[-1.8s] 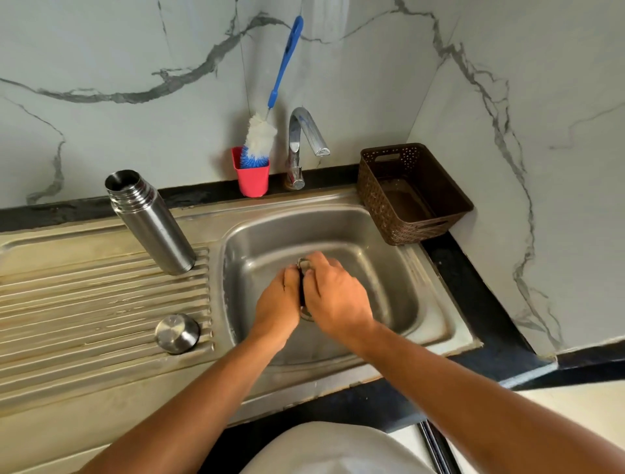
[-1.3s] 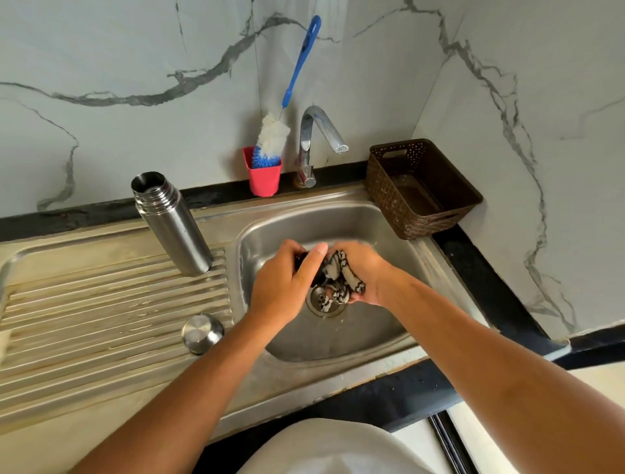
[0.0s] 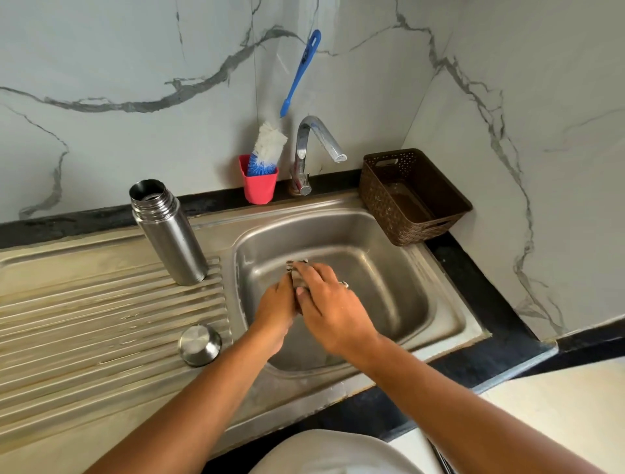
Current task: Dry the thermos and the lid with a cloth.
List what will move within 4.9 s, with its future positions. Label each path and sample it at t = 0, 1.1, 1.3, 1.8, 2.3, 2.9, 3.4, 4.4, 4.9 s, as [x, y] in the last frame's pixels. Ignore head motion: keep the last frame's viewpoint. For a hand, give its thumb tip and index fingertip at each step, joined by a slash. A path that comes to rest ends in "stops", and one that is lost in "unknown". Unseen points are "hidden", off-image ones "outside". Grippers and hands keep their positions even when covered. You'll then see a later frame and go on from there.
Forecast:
black thermos stopper: hidden [303, 277] [297, 278] [305, 290] [321, 302] [297, 285] [254, 278] [197, 302] [197, 302]
steel cup lid: [199, 345] [199, 345] [199, 345] [199, 345] [199, 345] [199, 345] [199, 345] [203, 335] [282, 294]
checked cloth: [297, 272] [320, 279] [310, 279] [302, 267] [342, 306] [300, 279] [284, 303] [281, 301] [332, 296]
left hand: [293, 269]/[310, 292] [295, 275]/[316, 287] [297, 274]/[319, 282] [298, 282]/[312, 303] [312, 277]/[322, 292] [286, 268]/[303, 281] [256, 271]/[242, 265] [227, 334]/[187, 320] [273, 269]/[292, 292]
right hand: [301, 286]/[294, 263] [323, 260]/[306, 266] [318, 266]/[305, 266] [314, 271]/[304, 268] [320, 288]/[320, 301] [305, 266]/[292, 271] [280, 277]/[262, 291] [286, 277]/[271, 286] [324, 284]/[320, 277]

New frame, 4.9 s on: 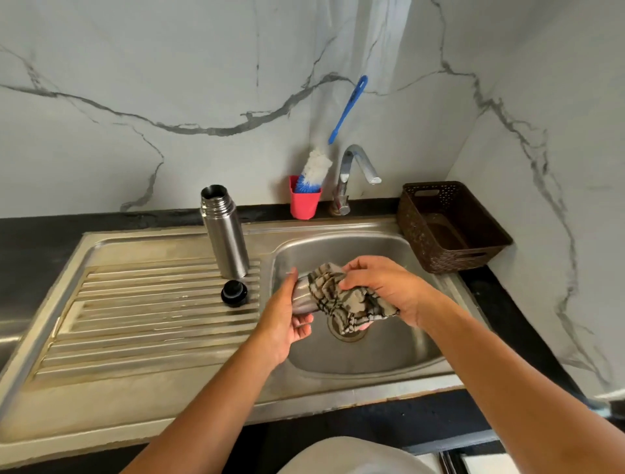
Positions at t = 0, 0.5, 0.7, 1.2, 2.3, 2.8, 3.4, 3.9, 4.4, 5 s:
steel cup lid: [305, 295] [337, 301] [347, 303] [362, 292] [351, 289] [355, 289] [356, 289] [360, 290] [359, 271] [351, 281]
checked cloth: [347, 299] [383, 314] [384, 314] [397, 292] [380, 290] [385, 285] [382, 294] [391, 286] [385, 290] [385, 295]
left hand: [299, 270]/[313, 292] [343, 283]/[356, 306] [354, 285]/[366, 307] [364, 265]/[371, 283] [363, 261]/[363, 279] [366, 265]/[359, 277] [369, 271]/[362, 275] [376, 277]/[362, 275] [370, 270]/[370, 251] [355, 253]/[374, 283]
right hand: [340, 286]/[339, 281] [373, 314]/[357, 298] [389, 310]/[371, 294] [385, 281]/[388, 280] [371, 283]/[380, 274] [378, 292]/[381, 278] [374, 281]/[381, 281] [385, 298]/[389, 283] [377, 282]/[372, 289] [379, 260]/[368, 259]

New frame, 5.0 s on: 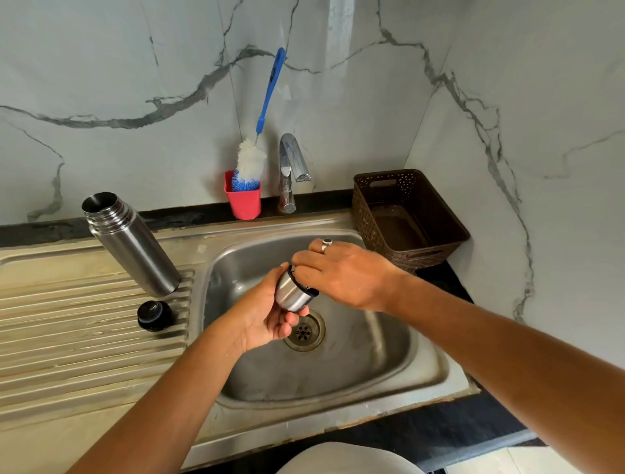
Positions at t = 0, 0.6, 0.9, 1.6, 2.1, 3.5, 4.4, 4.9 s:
steel cup lid: [295, 291] [302, 298] [295, 283] [296, 296] [278, 317] [226, 325] [237, 330] [232, 329]
checked cloth: [325, 311] [325, 316] [341, 292] [340, 291] [311, 280] [251, 315] [249, 318] [225, 301]
left hand: [290, 263]/[312, 297] [309, 275]/[309, 283] [303, 280]/[296, 259] [290, 286]/[292, 302] [267, 294]/[278, 306] [205, 278]/[265, 296] [206, 277]/[272, 289] [199, 271]/[267, 285]
right hand: [314, 272]/[300, 272] [313, 305]/[323, 304] [339, 285]/[328, 297] [348, 270]/[332, 282] [313, 284]/[313, 267] [246, 295]/[251, 284] [255, 291]/[248, 300] [235, 292]/[230, 296]

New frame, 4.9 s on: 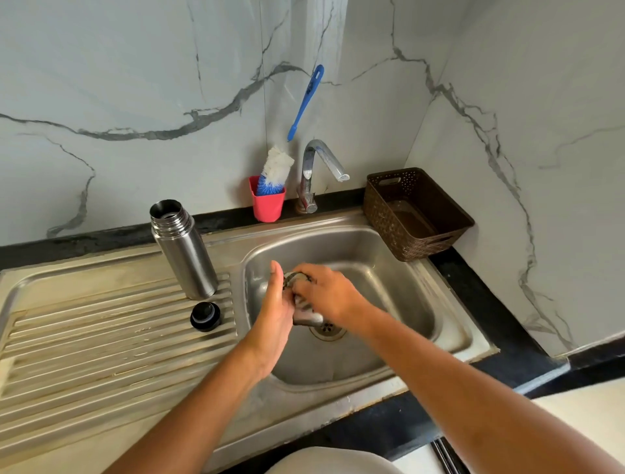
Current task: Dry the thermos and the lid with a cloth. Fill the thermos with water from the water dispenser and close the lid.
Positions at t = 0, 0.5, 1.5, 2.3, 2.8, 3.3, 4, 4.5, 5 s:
steel thermos bottle: [185, 251] [185, 251] [185, 251] [185, 251] [185, 251] [185, 251] [185, 250] [329, 74] outside
steel cup lid: [307, 313] [259, 302] hidden hidden hidden hidden [208, 354] [208, 354] hidden
checked cloth: [298, 288] [296, 322] [304, 303] [432, 209] [421, 211] [423, 219] stops
left hand: [280, 262]/[324, 273] [280, 305]/[285, 313] [267, 316]/[254, 301] [419, 197]/[422, 186] [413, 228]/[409, 234] [378, 219]/[382, 222] [165, 259]/[166, 234] [272, 19]/outside unknown
right hand: [296, 283]/[290, 287] [288, 298]/[265, 315] [310, 275]/[295, 281] [445, 192]/[443, 188] [429, 228]/[423, 235] [380, 217]/[377, 219] [169, 260]/[183, 222] [323, 22]/outside outside

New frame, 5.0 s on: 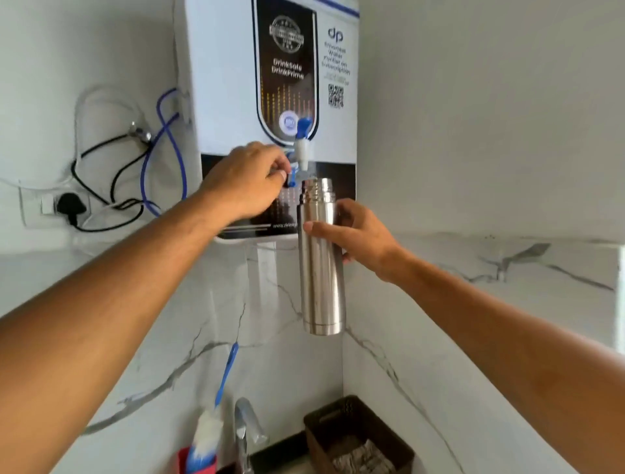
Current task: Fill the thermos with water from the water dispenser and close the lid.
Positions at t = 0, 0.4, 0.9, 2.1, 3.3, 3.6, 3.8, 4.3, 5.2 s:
steel thermos bottle: [320, 258] [307, 250] [304, 255] stops
left hand: [282, 170]/[287, 168] [317, 136]/[311, 129] [309, 122]/[309, 141] stops
right hand: [306, 226]/[322, 217] [295, 215]/[310, 205] [296, 220]/[304, 205] stops

